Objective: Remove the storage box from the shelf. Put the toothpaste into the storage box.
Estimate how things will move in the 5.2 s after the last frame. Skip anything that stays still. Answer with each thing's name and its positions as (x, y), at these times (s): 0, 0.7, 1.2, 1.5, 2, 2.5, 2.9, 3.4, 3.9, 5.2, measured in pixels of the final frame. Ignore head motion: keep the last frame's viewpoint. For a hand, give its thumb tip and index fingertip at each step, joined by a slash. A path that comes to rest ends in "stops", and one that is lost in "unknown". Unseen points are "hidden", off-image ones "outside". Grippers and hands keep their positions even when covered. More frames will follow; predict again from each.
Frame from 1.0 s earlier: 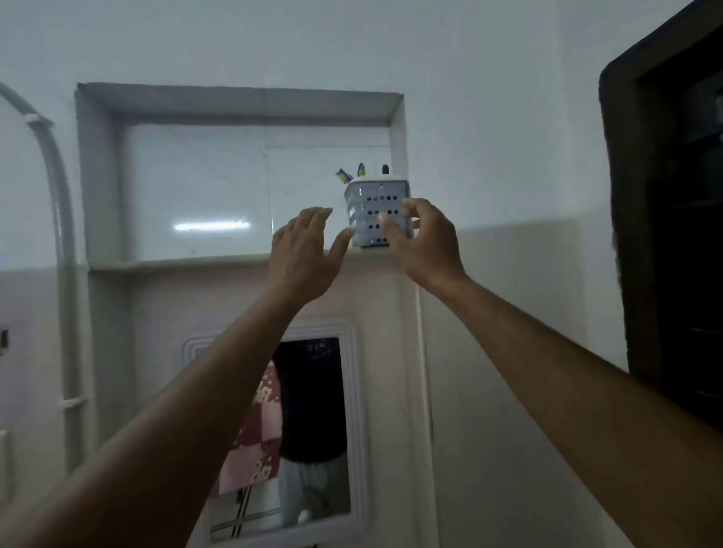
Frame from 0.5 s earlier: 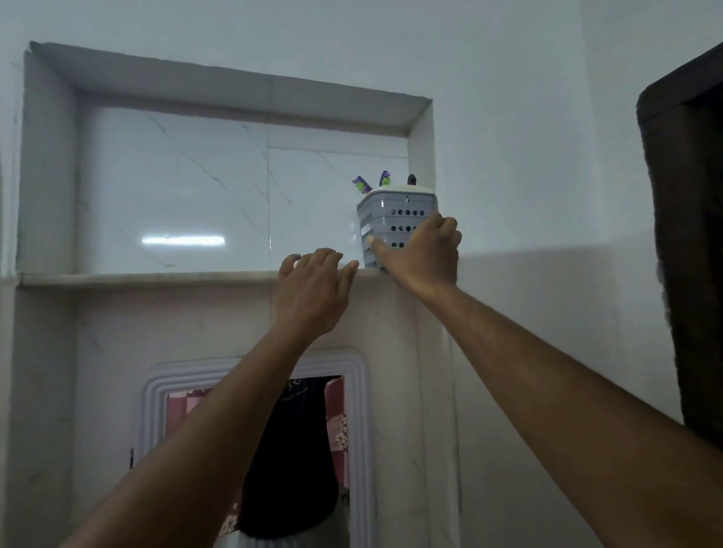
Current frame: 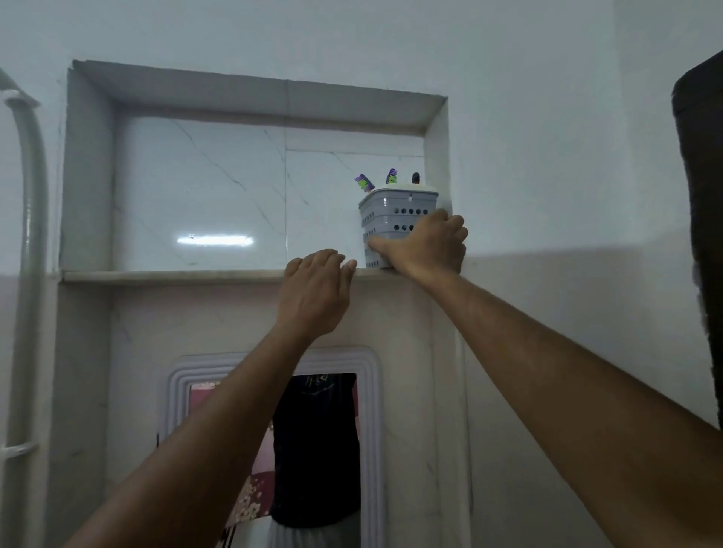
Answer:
gray perforated storage box with toothbrushes: (399, 226) (440, 245) (442, 451) outside outside outside outside outside outside outside
left hand: (347, 265)/(340, 269) (369, 280)/(360, 259) (372, 465)/(363, 435) outside outside outside outside outside outside outside
right hand: (370, 239)/(433, 220) (400, 257)/(474, 224) (408, 473)/(476, 414) outside outside outside outside outside outside outside

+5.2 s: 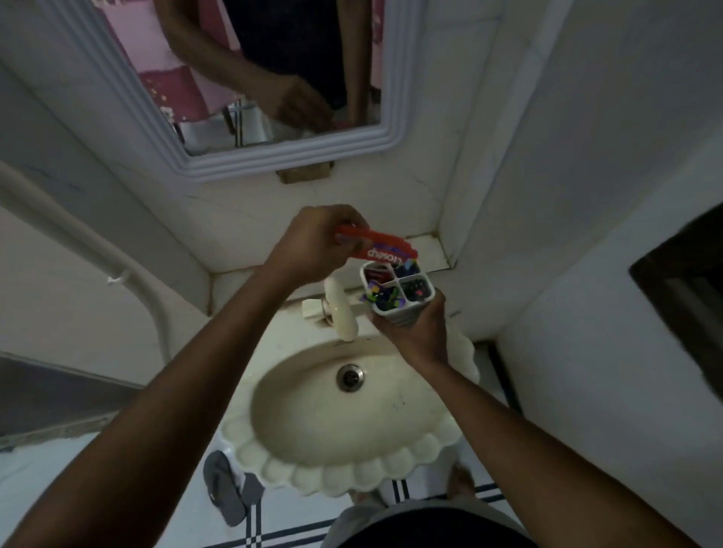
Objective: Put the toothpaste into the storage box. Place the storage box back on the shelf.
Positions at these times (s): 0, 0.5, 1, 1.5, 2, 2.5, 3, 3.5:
gray perforated storage box with toothbrushes: (398, 293) (409, 299) (410, 301) (421, 282) (568, 199) hidden hidden hidden
red and blue toothpaste tube with white cap: (380, 275) (394, 268) (411, 260) (429, 251) outside hidden hidden hidden
orange-red toothpaste tube with red cap: (376, 245) (441, 278) (440, 279) (442, 253) outside hidden hidden hidden
left hand: (365, 242)/(363, 231) (412, 264)/(423, 263) (424, 269)/(438, 248) (364, 260)/(361, 255) (431, 194)/(409, 166) unknown
right hand: (368, 315)/(422, 287) (381, 316)/(433, 280) (382, 316)/(431, 279) (393, 291)/(448, 265) (537, 194)/(632, 127) unknown

